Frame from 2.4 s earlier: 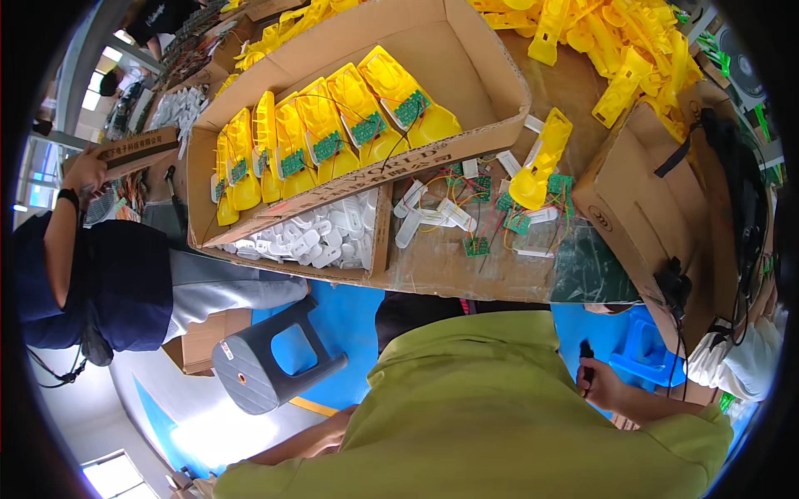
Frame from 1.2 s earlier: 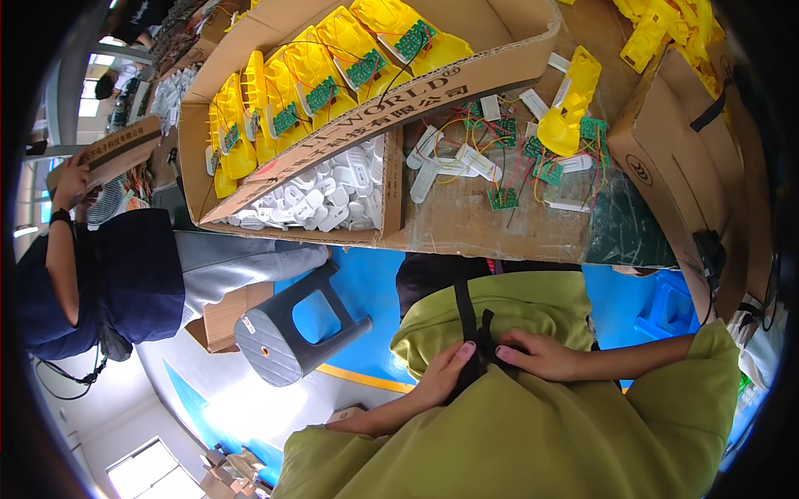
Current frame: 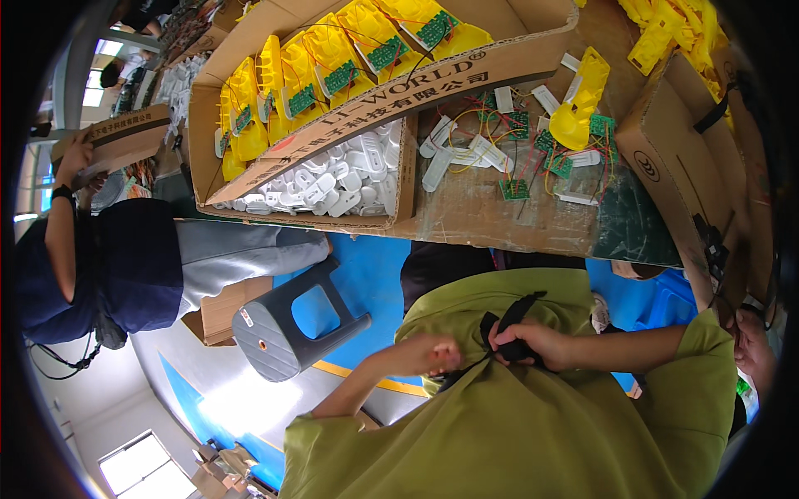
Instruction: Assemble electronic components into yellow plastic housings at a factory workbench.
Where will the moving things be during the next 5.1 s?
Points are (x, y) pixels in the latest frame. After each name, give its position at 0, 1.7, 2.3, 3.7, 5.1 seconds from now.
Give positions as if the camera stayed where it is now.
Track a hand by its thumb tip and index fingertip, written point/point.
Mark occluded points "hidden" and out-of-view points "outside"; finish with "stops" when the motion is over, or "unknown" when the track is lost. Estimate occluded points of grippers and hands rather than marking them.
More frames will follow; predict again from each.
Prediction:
left hand: (463, 351)/(457, 353) (479, 387)/(493, 373) (479, 351)/(482, 350) (466, 375)/(451, 368) (525, 387)/(554, 347)
right hand: (499, 339)/(497, 349) (505, 372)/(501, 350) (492, 378)/(494, 362) (541, 324)/(537, 322) unknown

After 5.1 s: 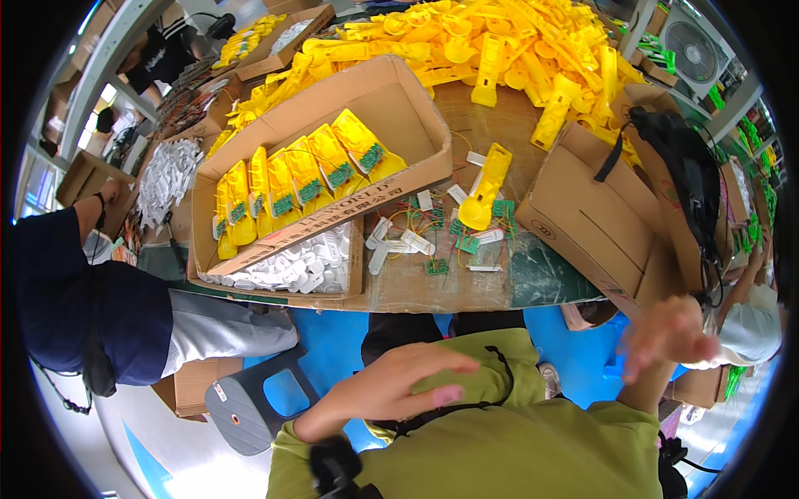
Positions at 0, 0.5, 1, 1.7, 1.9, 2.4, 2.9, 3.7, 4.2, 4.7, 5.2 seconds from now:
left hand: (457, 400)/(475, 368) outside outside (358, 400)/(377, 406) (279, 410)/(345, 421) (241, 371)/(281, 353) (275, 365)/(333, 348) (200, 478)/(175, 439) (138, 354)/(140, 361) (401, 367)/(392, 368) (375, 381)/(372, 372)
right hand: (710, 362)/(668, 329) (559, 372)/(517, 344) (589, 428)/(559, 397) (441, 374)/(427, 339) (423, 382)/(408, 346) (419, 358)/(419, 364) (423, 334)/(410, 339) (421, 302)/(393, 322) (338, 391)/(345, 382) (354, 333)/(369, 354) (350, 342)/(358, 359)

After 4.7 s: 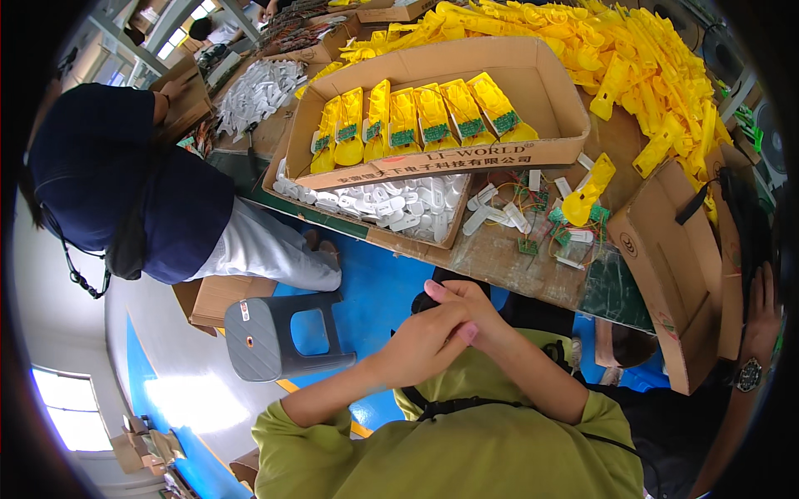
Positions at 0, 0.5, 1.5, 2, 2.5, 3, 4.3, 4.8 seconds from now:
left hand: (474, 331)/(462, 330) (426, 342)/(427, 332) (421, 317)/(419, 291) (440, 344)/(462, 320) (481, 314)/(488, 293) (490, 282)/(510, 257) (493, 221)/(497, 205) (506, 234)/(512, 224)
right hand: (433, 284)/(438, 310) (421, 294)/(420, 314) (418, 331)/(417, 317) (412, 341)/(404, 332) (413, 338)/(408, 329) (412, 356)/(399, 334) (428, 338)/(425, 291) (443, 335)/(424, 292)

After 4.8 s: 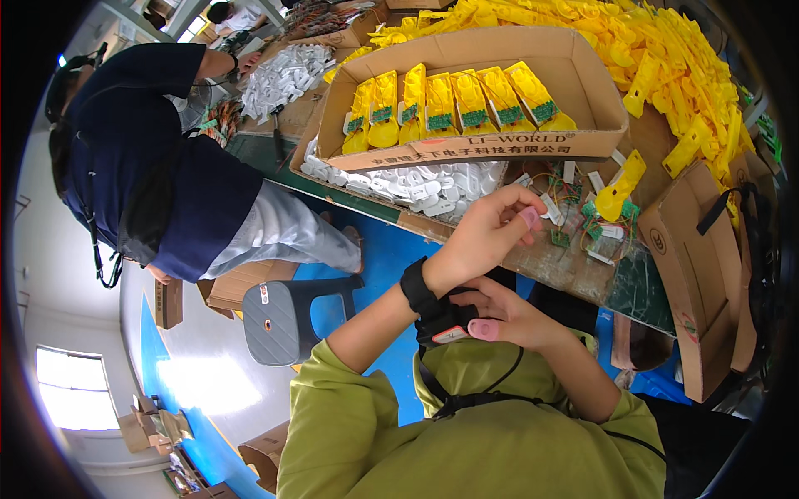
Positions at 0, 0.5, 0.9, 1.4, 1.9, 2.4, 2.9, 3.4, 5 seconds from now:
left hand: (537, 225)/(543, 215) (518, 206)/(524, 195) (528, 195)/(533, 186) (557, 262)/(561, 254) (558, 334)/(553, 330) (612, 343)/(607, 339) (613, 349)/(608, 344) (601, 379)/(607, 366) (476, 341)/(475, 334)
right hand: (473, 325)/(453, 281) (453, 327)/(460, 301) (454, 321)/(457, 307) (432, 331)/(441, 318) (472, 332)/(462, 320) (448, 316)/(422, 318) (427, 322)/(417, 316) (439, 322)/(421, 320) (587, 362)/(591, 364)

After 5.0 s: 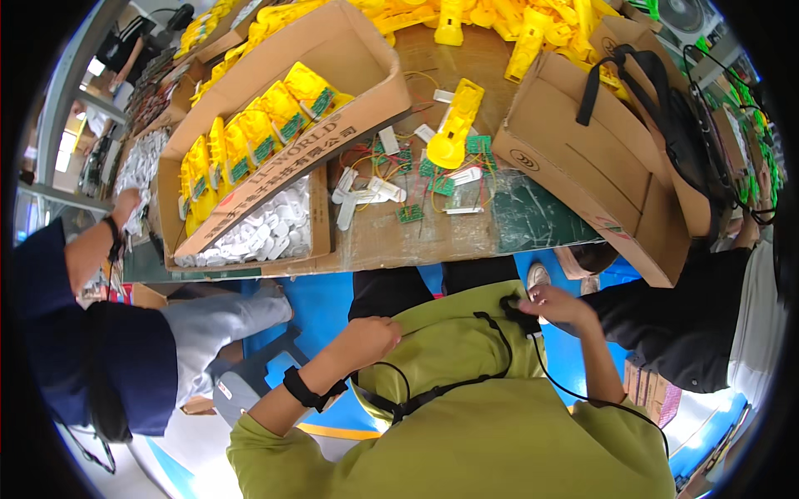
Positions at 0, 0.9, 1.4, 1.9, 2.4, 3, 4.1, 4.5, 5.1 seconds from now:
left hand: (395, 339)/(392, 333) (465, 333)/(465, 295) (461, 292)/(440, 263) (452, 289)/(441, 258) (448, 303)/(444, 263) (455, 314)/(438, 261) (503, 326)/(527, 298) (512, 345)/(531, 319) (469, 329)/(465, 294)
right hand: (521, 305)/(531, 301) (484, 298)/(471, 291) (421, 379)/(430, 373) outside/(380, 339) (450, 368)/(481, 339) (476, 273)/(453, 225) (383, 164)/(376, 149) (364, 128)/(357, 121) (372, 135)/(348, 135)

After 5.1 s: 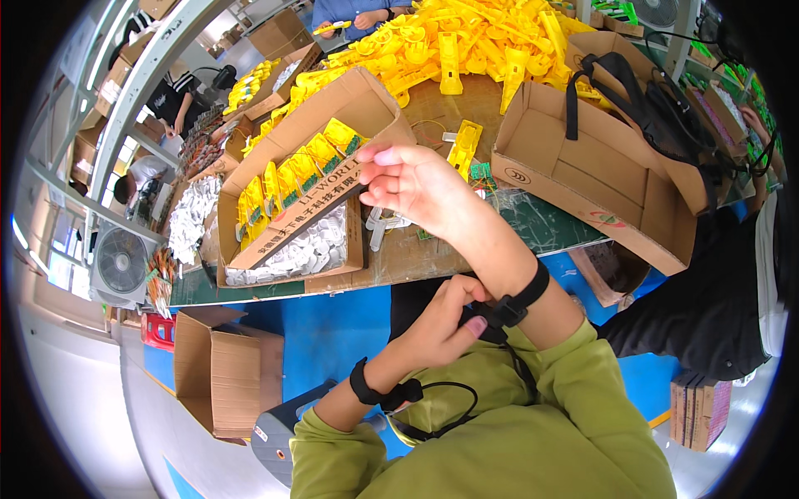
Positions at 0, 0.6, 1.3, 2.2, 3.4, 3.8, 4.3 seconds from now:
cardboard tray of yellow housings with circuit boards: (313, 166) (313, 166) (313, 166) (313, 166) (448, 359) (471, 329) (475, 328)
left hand: (483, 325)/(476, 291) (505, 330)/(509, 310) (406, 289)/(402, 272) (383, 206)/(371, 169) (434, 435)/(442, 429) (461, 389)/(467, 378) (373, 350)/(374, 341)
right hand: (382, 156)/(367, 158) (373, 201)/(370, 191) (528, 170)/(529, 152) (575, 198)/(577, 192) (568, 316)/(553, 259) (575, 289)/(564, 257) (576, 292)/(565, 262)

